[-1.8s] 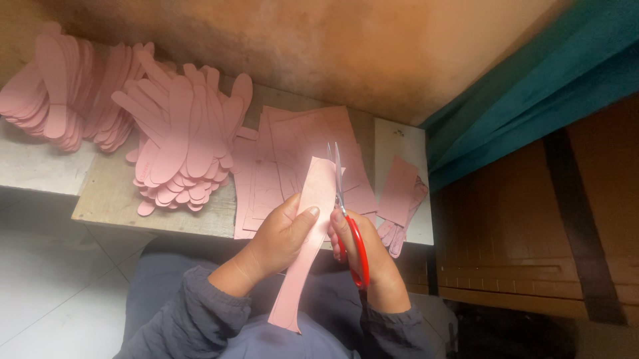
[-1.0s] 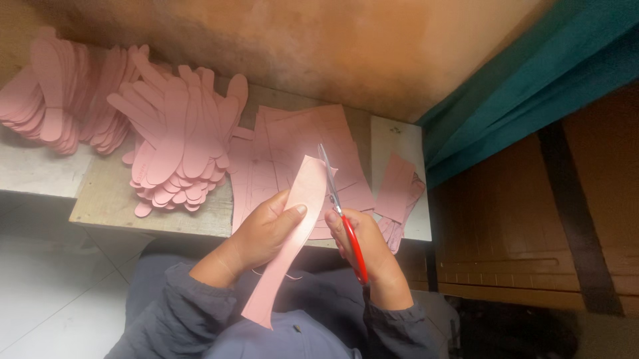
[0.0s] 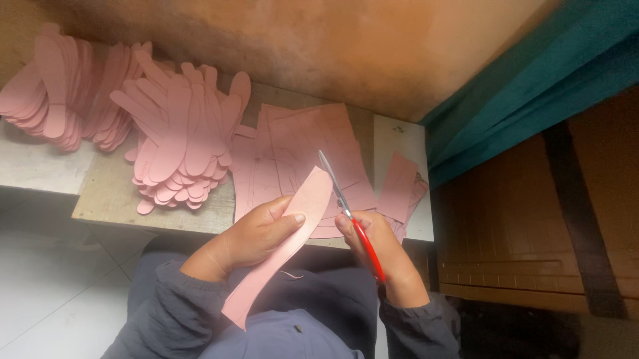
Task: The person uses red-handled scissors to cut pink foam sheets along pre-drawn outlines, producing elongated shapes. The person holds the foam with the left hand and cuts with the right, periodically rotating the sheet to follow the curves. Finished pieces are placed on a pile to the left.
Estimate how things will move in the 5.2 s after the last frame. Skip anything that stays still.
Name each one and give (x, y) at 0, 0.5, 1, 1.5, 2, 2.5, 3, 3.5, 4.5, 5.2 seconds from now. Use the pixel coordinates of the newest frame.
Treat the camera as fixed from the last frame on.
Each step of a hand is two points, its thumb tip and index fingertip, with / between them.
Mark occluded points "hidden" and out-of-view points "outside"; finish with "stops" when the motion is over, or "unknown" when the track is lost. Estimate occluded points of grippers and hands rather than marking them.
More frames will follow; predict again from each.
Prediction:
red-handled scissors: (348, 213) (351, 180) (355, 193) (320, 217) (322, 218) (325, 222) (326, 230) (326, 230) (350, 212) (310, 243)
elongated pink foam piece: (286, 244) (278, 270) (238, 142) (236, 141) (239, 145) (245, 143) (251, 140) (262, 142) (301, 167) (283, 168)
left hand: (300, 220)/(316, 208) (299, 231)/(313, 249) (290, 180)/(302, 179) (289, 176)/(298, 177) (295, 177)/(300, 182) (294, 181)/(300, 184) (293, 185)/(299, 185) (297, 196)/(307, 199) (310, 221)/(317, 213) (279, 180)/(282, 165)
right hand: (339, 219)/(351, 241) (338, 205)/(337, 210) (322, 204)/(329, 206) (307, 226)/(301, 228) (313, 221)/(307, 234) (314, 226)/(318, 246) (317, 234)/(326, 254) (316, 236)/(319, 253) (322, 226)/(319, 227) (294, 260)/(291, 252)

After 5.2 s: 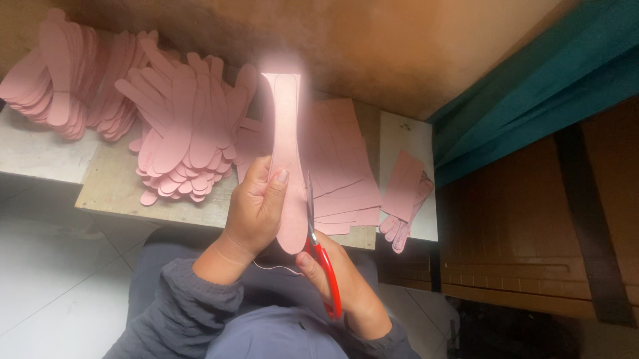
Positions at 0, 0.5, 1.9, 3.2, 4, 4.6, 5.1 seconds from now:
elongated pink foam piece: (288, 163) (284, 165) (282, 171) (289, 182) (299, 189) (289, 198) (299, 211)
left hand: (284, 175)/(287, 159) (281, 174)/(283, 164) (277, 175)/(279, 173) (285, 182)/(286, 184) (294, 188)/(295, 194) (279, 172)/(277, 185) (289, 183)/(287, 195)
right hand: (297, 256)/(293, 248) (303, 246)/(297, 255) (306, 254)/(309, 260) (308, 252)/(305, 252) (313, 240)/(308, 245) (309, 251)/(304, 252) (305, 252)/(298, 253)

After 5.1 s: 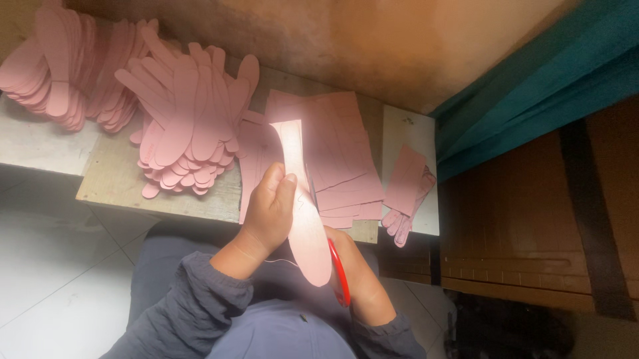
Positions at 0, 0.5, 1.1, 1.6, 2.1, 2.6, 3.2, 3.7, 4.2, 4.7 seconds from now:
red-handled scissors: (327, 237) (333, 257) (340, 282) (336, 273) (334, 271) (324, 199) (325, 215) (317, 177) (312, 173) (309, 172)
elongated pink foam piece: (302, 204) (301, 203) (307, 209) (302, 206) (307, 197) (312, 211) (314, 230) (317, 227) stops
left hand: (291, 177)/(289, 189) (288, 178)/(288, 187) (293, 184)/(297, 192) (288, 162)/(285, 178) (291, 149)/(288, 166) (297, 161)/(294, 177) (308, 177)/(312, 183) (305, 177)/(302, 185) stops
right hand: (308, 246)/(300, 247) (306, 247)/(302, 256) (313, 240)/(308, 244) (310, 237)/(303, 239) (305, 221)/(301, 220) (310, 217)/(306, 215) (301, 241)/(301, 221) (314, 229)/(303, 228) (310, 236)/(305, 237) (308, 237)/(301, 239)

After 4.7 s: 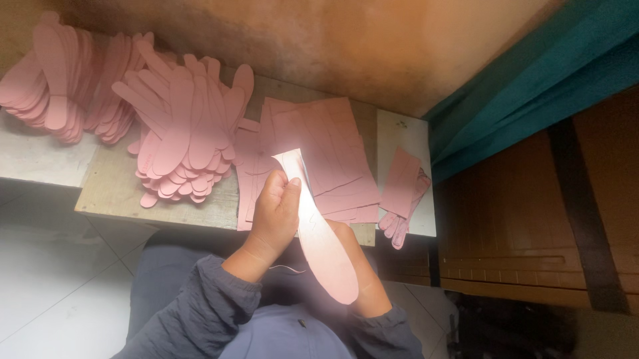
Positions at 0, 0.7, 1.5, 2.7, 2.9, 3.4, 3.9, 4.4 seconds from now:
red-handled scissors: (306, 177) (317, 185) (327, 214) (327, 209) (333, 206) (318, 216) (322, 212) (331, 213)
elongated pink foam piece: (315, 228) (321, 241) (322, 256) (286, 235) (291, 223) (251, 225) (250, 223) (237, 198)
left hand: (296, 183)/(296, 191) (307, 193)/(309, 202) (312, 203)/(315, 210) (293, 198)/(304, 191) (308, 218)/(315, 188) (285, 184)/(299, 166) (288, 187)/(301, 172) (291, 190)/(296, 186)
right hand: (306, 242)/(299, 244) (307, 236)/(306, 238) (312, 229)/(313, 230) (315, 219)/(317, 226) (320, 213)/(316, 212) (304, 224)/(305, 233) (310, 223)/(316, 237) (310, 225)/(317, 223)

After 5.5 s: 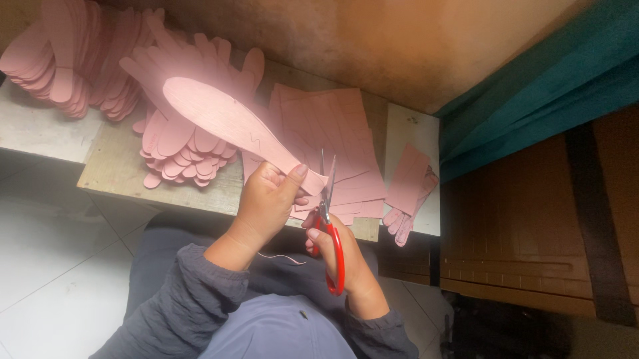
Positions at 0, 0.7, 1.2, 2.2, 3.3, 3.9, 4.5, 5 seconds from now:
red-handled scissors: (326, 217) (323, 219) (322, 220) (319, 228) (318, 230) (317, 227) (365, 212) hidden
elongated pink foam piece: (246, 131) (248, 131) (252, 125) (273, 117) (289, 126) (288, 134) (280, 133) (205, 102)
left hand: (302, 169)/(301, 172) (302, 170)/(295, 180) (300, 169)/(293, 178) (297, 179)/(304, 181) (302, 187)/(306, 190) (303, 192)/(310, 195) (287, 187)/(295, 190) (207, 154)/(216, 154)
right hand: (313, 232)/(306, 227) (308, 234)/(310, 231) (312, 232)/(316, 240) (312, 243)/(313, 252) (311, 243)/(314, 252) (310, 240)/(307, 247) (326, 221)/(333, 218) unknown

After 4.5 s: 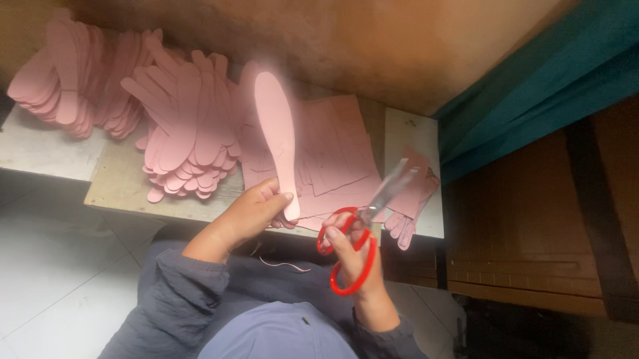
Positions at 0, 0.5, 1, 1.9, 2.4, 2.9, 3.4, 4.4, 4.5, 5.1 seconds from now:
red-handled scissors: (365, 217) hidden hidden (336, 217) (317, 237) (314, 237) (318, 236) (319, 242) (319, 241) (323, 249)
elongated pink foam piece: (280, 143) (206, 116) (224, 111) (293, 177) (292, 192) (289, 188) (291, 188) (286, 182) stops
left hand: (289, 195)/(296, 198) (209, 166)/(218, 165) (228, 181)/(237, 184) (292, 168)/(300, 164) (291, 183)/(292, 182) (287, 180)/(283, 184) (287, 178)/(285, 181) (283, 173)/(283, 174) stops

